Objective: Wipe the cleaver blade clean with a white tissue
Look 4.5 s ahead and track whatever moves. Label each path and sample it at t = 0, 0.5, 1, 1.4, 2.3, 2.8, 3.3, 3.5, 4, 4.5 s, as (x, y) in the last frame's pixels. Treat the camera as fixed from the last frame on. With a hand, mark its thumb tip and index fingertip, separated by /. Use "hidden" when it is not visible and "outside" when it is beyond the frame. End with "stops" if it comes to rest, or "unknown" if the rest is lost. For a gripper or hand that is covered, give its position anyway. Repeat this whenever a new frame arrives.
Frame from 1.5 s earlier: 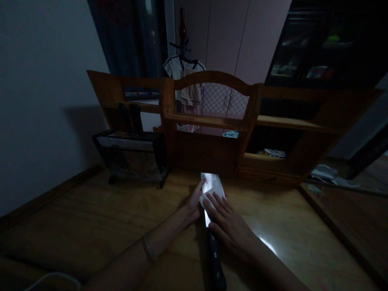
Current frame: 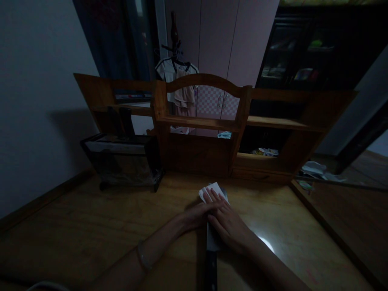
white tissue: (210, 192) (222, 187) (228, 182) (222, 192) (220, 193) (224, 193) (227, 195) (229, 195) (229, 196) (222, 196)
left hand: (222, 202)/(229, 203) (224, 217)/(227, 208) (216, 193)/(228, 203) (209, 187)/(227, 197) (211, 188)/(226, 197) (213, 189)/(227, 197) stops
right hand: (210, 218)/(206, 195) (219, 206)/(219, 186) (220, 204)/(229, 182) (211, 214)/(210, 191) (207, 221)/(207, 195) (213, 212)/(217, 190) unknown

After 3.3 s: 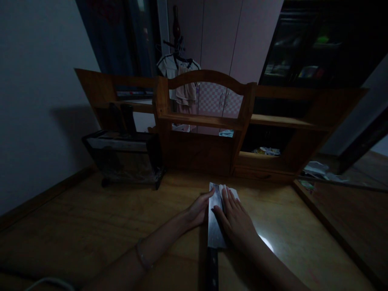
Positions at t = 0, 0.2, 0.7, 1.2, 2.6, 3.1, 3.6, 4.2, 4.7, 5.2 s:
white tissue: (229, 194) (231, 194) (231, 195) (225, 195) (229, 194) (222, 193) (225, 187) (225, 190) (218, 190) (226, 191)

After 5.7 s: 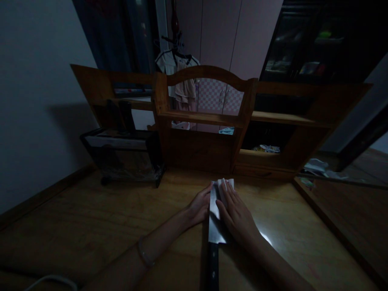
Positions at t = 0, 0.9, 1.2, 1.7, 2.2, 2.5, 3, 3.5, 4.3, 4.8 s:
white tissue: (226, 185) (227, 189) (233, 188) (223, 189) (219, 187) (218, 191) (222, 190) (225, 190) (224, 186) (226, 184)
right hand: (218, 205)/(221, 184) (217, 206)/(220, 187) (221, 203)/(226, 185) (214, 210)/(214, 189) stops

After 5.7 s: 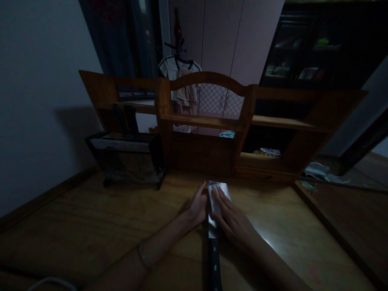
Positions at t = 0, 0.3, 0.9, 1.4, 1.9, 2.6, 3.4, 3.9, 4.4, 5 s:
steel cleaver with black handle: (213, 226) (213, 225) (212, 223) (213, 222) (212, 222) (208, 214) (207, 212) (206, 209) stops
white tissue: (215, 194) (220, 193) (213, 199) (226, 193) (215, 199) (210, 199) (215, 195) (216, 197) (205, 208) (217, 208)
left hand: (207, 183)/(226, 190) (205, 182)/(223, 189) (203, 183)/(220, 189) (203, 183)/(218, 186) (204, 184)/(216, 187) (199, 180)/(210, 181) (202, 181)/(215, 184) (199, 178)/(213, 181) (199, 179)/(213, 182) (198, 179)/(211, 180)
right hand: (215, 215)/(215, 191) (214, 216)/(214, 195) (209, 225)/(206, 199) (220, 209)/(222, 189) (213, 218)/(209, 198) (210, 225)/(205, 200) (215, 214)/(214, 191) (213, 219)/(209, 198) (209, 232)/(200, 207) (220, 215)/(208, 211)

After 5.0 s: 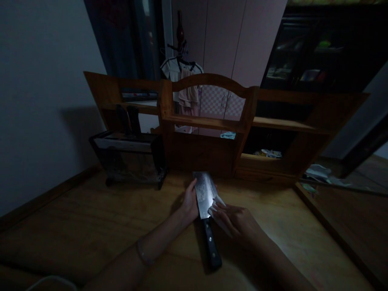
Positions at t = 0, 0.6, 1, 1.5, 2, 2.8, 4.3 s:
steel cleaver with black handle: (206, 209) (207, 209) (210, 213) (212, 220) (219, 220) (221, 220) (222, 222)
white tissue: (217, 209) (229, 205) (216, 204) (222, 197) (224, 193) (228, 188) (232, 189)
left hand: (199, 179)/(212, 181) (198, 179)/(212, 182) (202, 179)/(217, 184) (206, 182)/(224, 191) (219, 191)/(229, 195) (231, 226)/(235, 205) (232, 227)/(235, 198)
right hand: (220, 216)/(209, 212) (229, 208)/(230, 217) (222, 211)/(213, 196) (214, 216)/(208, 197) unknown

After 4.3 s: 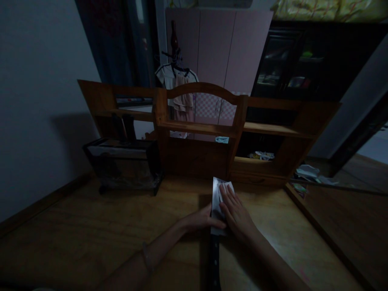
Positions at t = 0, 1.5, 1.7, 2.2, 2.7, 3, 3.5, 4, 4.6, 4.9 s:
steel cleaver with black handle: (217, 225) (209, 213) stops
white tissue: (226, 192) (212, 201) (212, 202) (225, 199) (211, 205) (209, 207) (207, 208) (206, 206) (209, 205) (209, 206)
left hand: (226, 229)/(229, 201) (207, 190)/(217, 195) (206, 188)/(218, 195) (206, 188)/(220, 194) (207, 189)/(218, 196) (207, 189)/(218, 198) (207, 190)/(217, 199) (206, 189)/(216, 198) (207, 189)/(217, 194) (207, 189)/(217, 193)
right hand: (221, 206)/(222, 188) (211, 222)/(209, 197) (209, 224)/(205, 202) (215, 216)/(217, 195) (209, 225)/(209, 198) (208, 228)/(204, 203) (209, 228)/(204, 204) (209, 227)/(204, 203) (210, 223)/(206, 201) (209, 225)/(206, 200)

